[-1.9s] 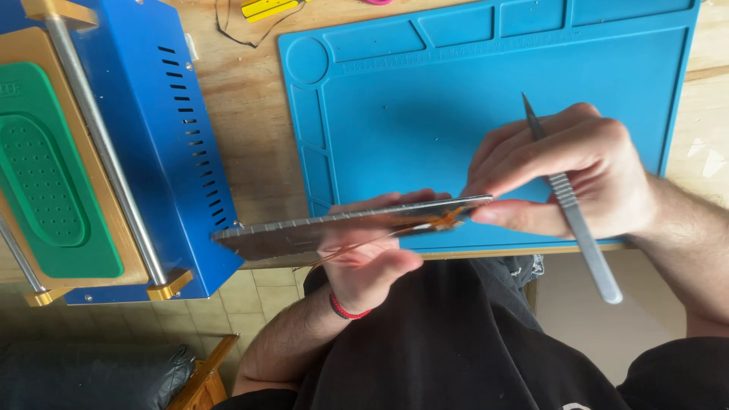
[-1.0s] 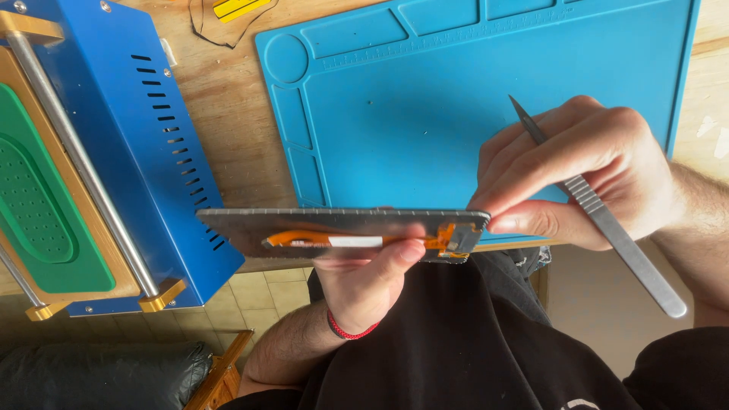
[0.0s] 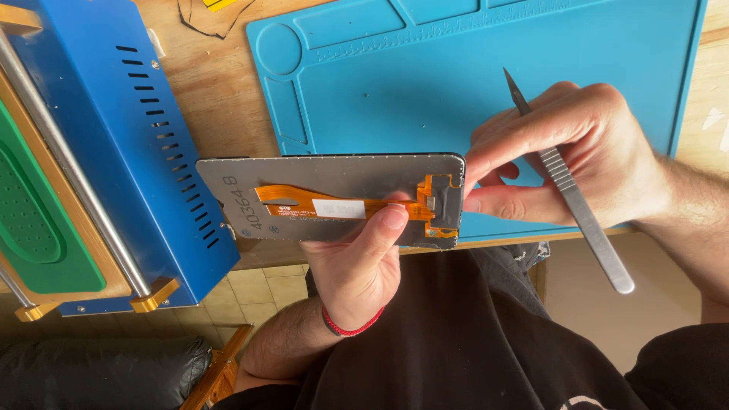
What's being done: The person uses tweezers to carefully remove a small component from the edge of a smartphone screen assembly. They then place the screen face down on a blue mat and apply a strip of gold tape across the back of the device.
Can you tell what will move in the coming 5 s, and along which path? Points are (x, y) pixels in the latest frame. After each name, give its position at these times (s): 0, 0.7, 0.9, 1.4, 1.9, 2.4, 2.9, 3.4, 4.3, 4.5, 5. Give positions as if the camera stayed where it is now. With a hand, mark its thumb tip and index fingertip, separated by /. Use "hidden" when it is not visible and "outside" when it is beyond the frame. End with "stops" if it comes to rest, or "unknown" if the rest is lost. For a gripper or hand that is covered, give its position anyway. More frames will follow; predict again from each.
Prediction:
smartphone screen assembly with orange flex cable: (336, 199) (413, 198) (456, 203) (473, 195) (458, 201) (449, 201) (442, 198) (438, 192) (448, 160) (446, 156) (444, 212)
silver metal scalpel: (566, 184) (592, 142) (635, 167) (639, 180) (630, 183) (621, 181) (626, 177) (631, 176) (711, 209) (705, 207) (607, 217)
left hand: (396, 210)/(354, 175) (427, 215)/(431, 162) (369, 179)/(495, 188) (463, 246)/(455, 233) (455, 239)/(438, 223) (428, 241)/(452, 255) (408, 247)/(430, 246) (424, 258)/(437, 267) (406, 309)/(449, 317) (472, 265)/(472, 285) (461, 272)/(491, 284)
right hand: (467, 214)/(455, 181) (503, 188)/(485, 96) (543, 208)/(515, 187) (551, 204)/(528, 179) (559, 208)/(539, 188) (553, 210)/(526, 190) (544, 221)/(531, 194) (548, 230)/(537, 208) (539, 228)/(529, 226) (543, 218)/(519, 225) (528, 241)/(510, 226)

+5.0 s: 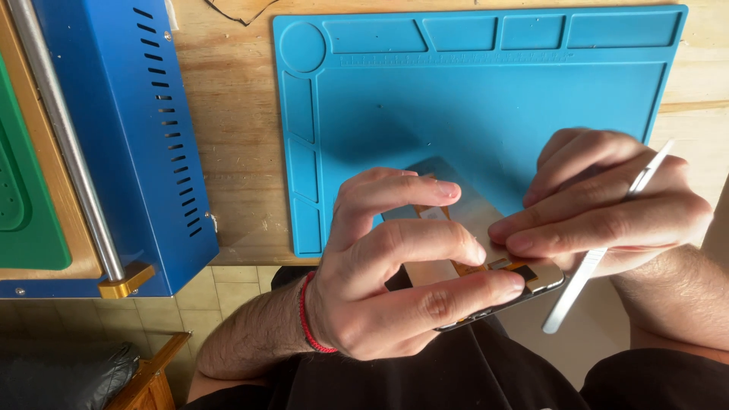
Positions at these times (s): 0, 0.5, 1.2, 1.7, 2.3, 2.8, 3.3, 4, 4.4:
smartphone screen assembly with orange flex cable: (465, 219) (469, 229) (457, 182) (474, 184) (453, 214) (470, 215) (503, 127) (363, 139) (380, 148)
silver metal scalpel: (606, 237) (605, 236) (654, 208) (619, 177) (582, 193) (600, 192) (600, 175) (603, 189) (621, 125)
left hand: (488, 273)/(514, 286) (492, 260)/(516, 267) (458, 240)/(445, 261) (469, 316)/(480, 306) (385, 180)/(404, 177) (405, 201)/(419, 180) (455, 231)/(410, 139) (329, 124)/(317, 82) (372, 149)/(349, 104)
right hand: (536, 253)/(516, 240) (533, 261)/(514, 240) (519, 236)/(522, 234) (514, 160)/(509, 151) (494, 192)/(492, 173) (507, 184)/(496, 162) (521, 164)/(519, 129) (587, 170)/(485, 141) (552, 100)/(546, 86)

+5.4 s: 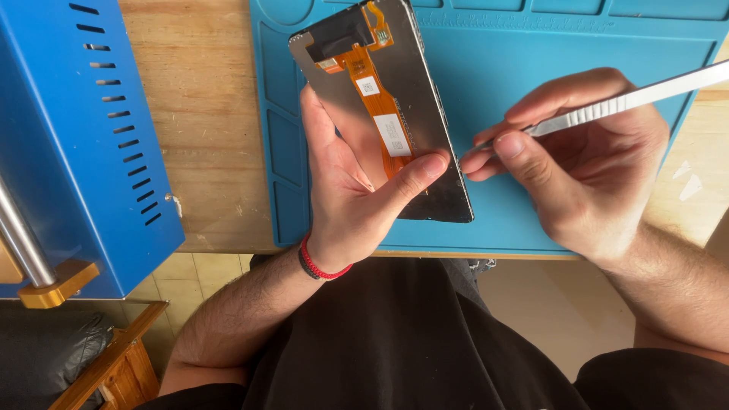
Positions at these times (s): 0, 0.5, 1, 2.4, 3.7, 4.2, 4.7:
silver metal scalpel: (604, 109) (599, 129) (598, 139) (595, 149) (591, 134) (584, 144) (587, 140)
left hand: (440, 159)/(365, 101) (441, 162)/(364, 98) (446, 160)/(363, 89) (449, 159)/(375, 77) (443, 160)/(352, 78) (441, 158)/(332, 67) (443, 159)/(334, 69)
right hand: (501, 137)/(519, 117) (495, 144)/(496, 156) (499, 143)/(493, 159) (488, 153)/(487, 162) (485, 149)/(493, 165) (487, 143)/(484, 161) (488, 147)/(486, 166)

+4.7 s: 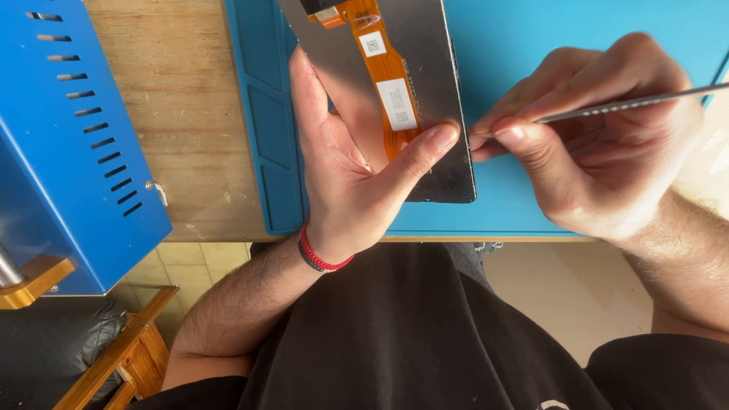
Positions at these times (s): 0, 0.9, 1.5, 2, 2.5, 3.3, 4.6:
smartphone screen assembly with orange flex cable: (392, 87) (391, 86) (390, 87) (388, 88) (386, 87) (384, 86) (526, 52)
silver metal scalpel: (613, 107) (611, 114) (605, 111) (603, 122) (603, 123) (598, 121) (652, 93)
left hand: (444, 135)/(318, 34) (441, 130)/(326, 30) (441, 129)/(325, 29) (440, 129)/(314, 28) (439, 128)/(329, 32) (433, 127)/(318, 33) (82, 272)/outside
right hand: (495, 119)/(493, 141) (495, 129)/(493, 141) (491, 122)/(489, 140) (494, 141)/(511, 140) (489, 151)/(504, 147) (486, 152)/(488, 152) (546, 60)/outside

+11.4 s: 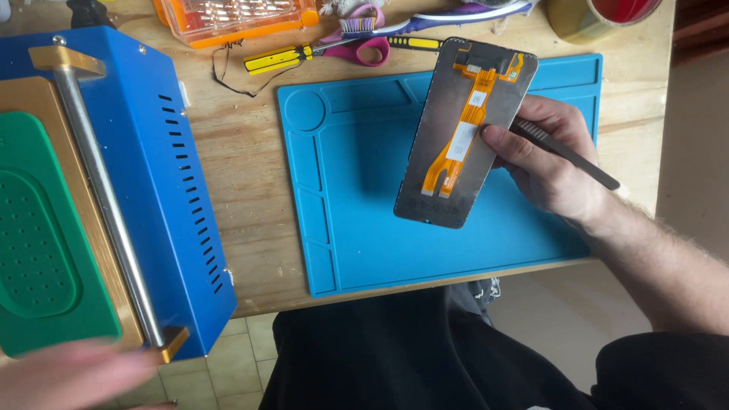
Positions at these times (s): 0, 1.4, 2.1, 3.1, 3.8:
smartphone screen assembly with orange flex cable: (465, 132) (408, 121) (413, 126) (410, 137) (416, 139)
silver metal scalpel: (547, 141) (550, 99) (549, 109) (532, 118) (532, 118)
left hand: (266, 397)/(254, 355) (456, 159)/(394, 133) (445, 143)/(400, 137) stops
right hand: (490, 130)/(466, 111) (496, 127)/(500, 116) (495, 128)/(522, 112) (483, 146)/(506, 123) (488, 136)/(506, 122)

